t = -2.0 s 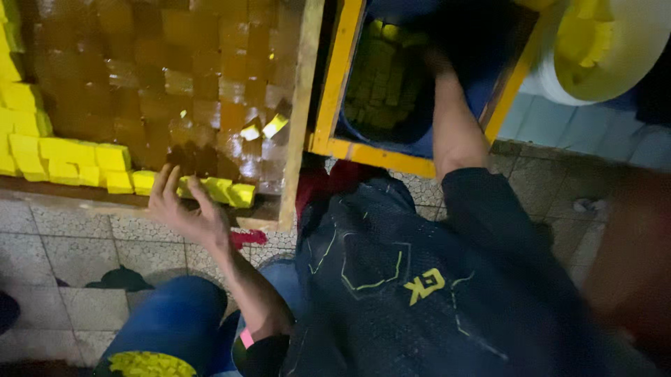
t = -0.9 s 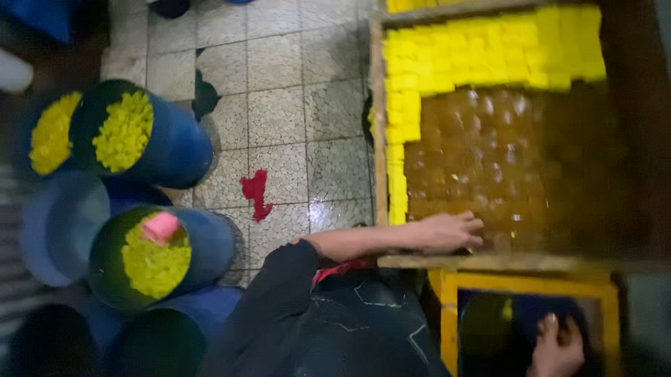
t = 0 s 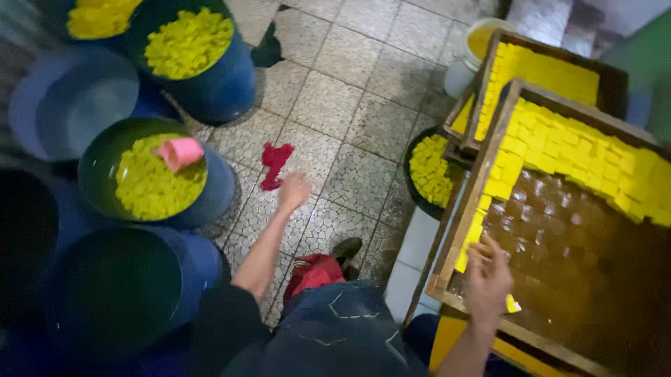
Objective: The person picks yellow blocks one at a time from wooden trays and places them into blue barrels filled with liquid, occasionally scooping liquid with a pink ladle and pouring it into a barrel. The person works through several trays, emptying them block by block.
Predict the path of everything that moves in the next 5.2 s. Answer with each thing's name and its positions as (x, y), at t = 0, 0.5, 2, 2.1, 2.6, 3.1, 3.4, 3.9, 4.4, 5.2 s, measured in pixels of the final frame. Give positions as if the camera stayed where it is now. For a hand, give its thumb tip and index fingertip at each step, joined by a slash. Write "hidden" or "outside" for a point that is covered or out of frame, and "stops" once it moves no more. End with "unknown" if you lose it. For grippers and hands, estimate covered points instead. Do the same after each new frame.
pink plastic ladle: (180, 153) (180, 153) (174, 152) (161, 154) (122, 232) (114, 272) (103, 265) (206, 240) (438, 374) outside
left hand: (315, 180)/(313, 174) (253, 331)/(253, 342) (168, 163)/(166, 150) (162, 174)/(154, 161) (148, 245)/(143, 243) (140, 270)/(135, 278) (118, 266)/(127, 278) (201, 258)/(206, 275) outside outside
right hand: (472, 254)/(483, 240) (359, 261)/(366, 251) (314, 249)/(315, 256) (322, 245)/(324, 251) (348, 259)/(354, 261) (291, 262)/(300, 264) (278, 273)/(284, 281) (271, 262)/(268, 270) (415, 368)/(395, 347) outside

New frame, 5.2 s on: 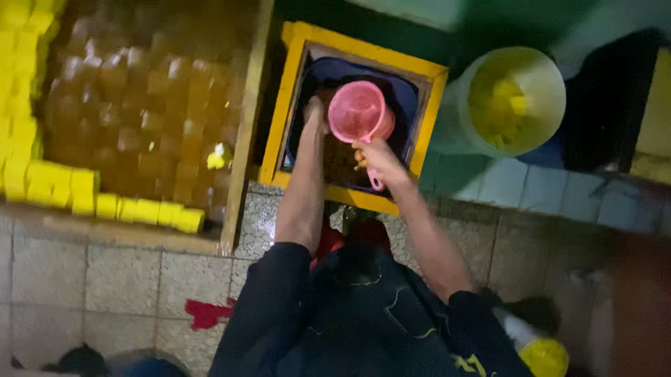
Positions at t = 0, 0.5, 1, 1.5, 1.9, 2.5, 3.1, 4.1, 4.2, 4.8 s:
pink plastic ladle: (361, 115) (361, 117) (340, 77) (161, 199) outside outside outside hidden hidden hidden
left hand: (323, 70)/(339, 75) (325, 176)/(322, 174) (317, 62)/(321, 72) (196, 216)/(202, 199) outside/(203, 375) outside (92, 306)/(85, 305) (166, 182)/(150, 167) (164, 181)/(148, 167) (63, 118)/(68, 112)
right hand: (345, 136)/(348, 144) (359, 163)/(365, 155) (342, 124)/(347, 135) (286, 169)/(270, 150) (269, 198)/(253, 183) (191, 249)/(175, 236) (179, 227)/(161, 214) outside outside outside

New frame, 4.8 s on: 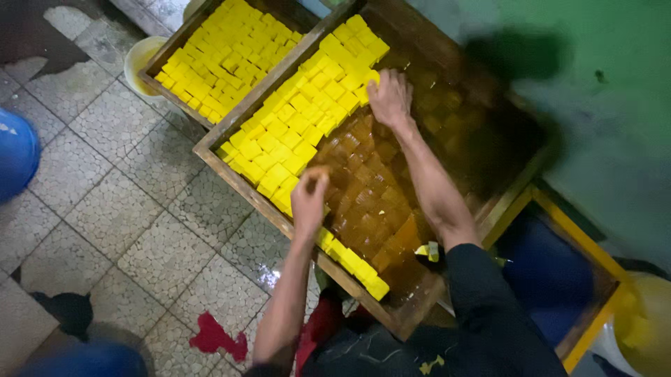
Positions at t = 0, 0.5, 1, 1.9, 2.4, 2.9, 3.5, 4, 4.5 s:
stack of yellow blocks: (371, 80) (329, 174) (325, 188) (311, 199) (506, 251) hidden hidden hidden hidden
left hand: (326, 176)/(327, 172) (314, 164)/(330, 161) (311, 180)/(325, 173) (268, 184)/(301, 164) (479, 246)/(478, 218) (390, 265)/(392, 255) (328, 265)/(323, 254) (354, 238)/(348, 225) (361, 235)/(354, 224)
right hand: (369, 77)/(380, 67) (360, 86)/(372, 77) (333, 95)/(344, 88) (309, 228)/(314, 185) (524, 273)/(503, 238) (445, 288)/(442, 292) (448, 292)/(453, 296) (385, 50)/(402, 42) (360, 37)/(371, 29)

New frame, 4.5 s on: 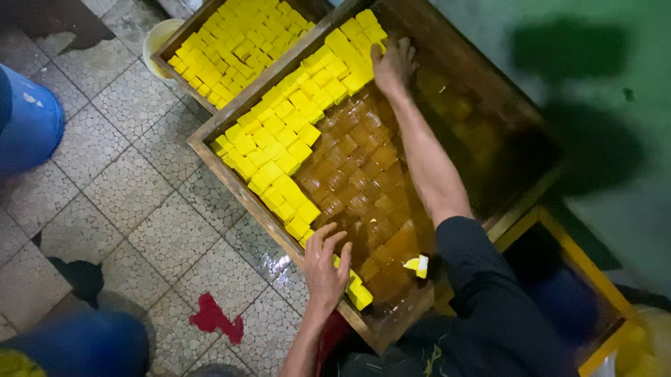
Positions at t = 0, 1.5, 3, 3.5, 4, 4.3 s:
stack of yellow blocks: (379, 47) (314, 212) (465, 258) hidden hidden hidden
left hand: (347, 245)/(341, 234) (300, 200)/(316, 194) (388, 236)/(405, 211) (301, 252)/(314, 244) (280, 253)/(277, 245) (306, 241)/(300, 227)
right hand: (367, 35)/(381, 26) (312, 80)/(331, 69) (492, 297)/(463, 249) (453, 294)/(460, 298) (434, 302)/(443, 305) (489, 252)/(493, 245)

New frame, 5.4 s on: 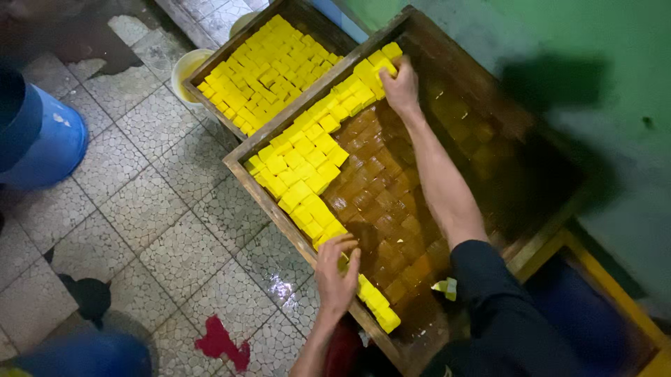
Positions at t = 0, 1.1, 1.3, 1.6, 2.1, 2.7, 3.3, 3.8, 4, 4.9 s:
stack of yellow blocks: (385, 71) (337, 220) (334, 215) (318, 218) (311, 210) (501, 279) hidden hidden hidden hidden
left hand: (356, 248)/(354, 241) (322, 210)/(339, 204) (318, 206)/(336, 200) (301, 209)/(315, 199) (274, 202)/(300, 182) (425, 259)/(422, 236) (358, 296)/(363, 286) (339, 308)/(341, 298) (342, 307)/(344, 297) (380, 276)/(375, 264)
right hand: (375, 66)/(385, 58) (336, 89)/(352, 77) (327, 86)/(340, 81) (340, 105)/(350, 84) (322, 228)/(318, 202) (514, 287)/(495, 275) (454, 323)/(455, 320) (430, 316)/(427, 310) (429, 316)/(425, 308) (396, 63)/(401, 57)

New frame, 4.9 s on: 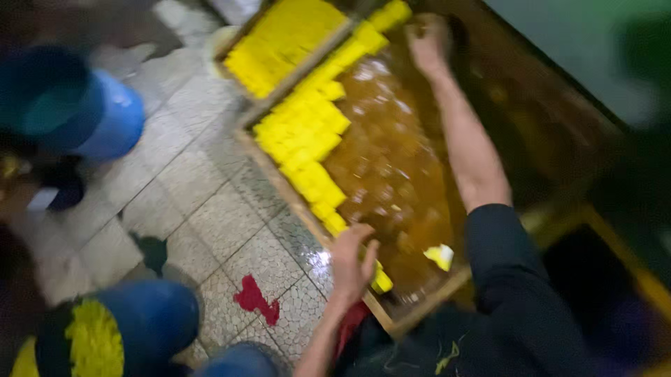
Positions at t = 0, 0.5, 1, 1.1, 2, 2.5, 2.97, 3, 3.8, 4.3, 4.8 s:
stack of yellow blocks: (392, 15) outside (381, 18) (373, 20) (365, 33) (324, 148) (344, 183) (346, 181) (333, 162) (323, 189) (475, 269)
left hand: (374, 243)/(369, 231) (376, 228)/(372, 220) (370, 216)/(369, 210) (361, 193)/(363, 189) (321, 150)/(330, 149) (310, 150)/(310, 145) (328, 173)/(344, 168) (329, 172)/(345, 167) (313, 157)/(328, 147) (282, 187)/(313, 160) (422, 266)/(435, 235)
right hand: (408, 17)/(414, 10) outside (373, 8)/(386, 2) (364, 21)/(381, 7) (353, 46)/(368, 16) (330, 151)/(316, 123) (359, 32)/(367, 24) (355, 24)/(362, 20) (367, 46)/(386, 13) (325, 217)/(332, 182) (497, 277)/(491, 255)

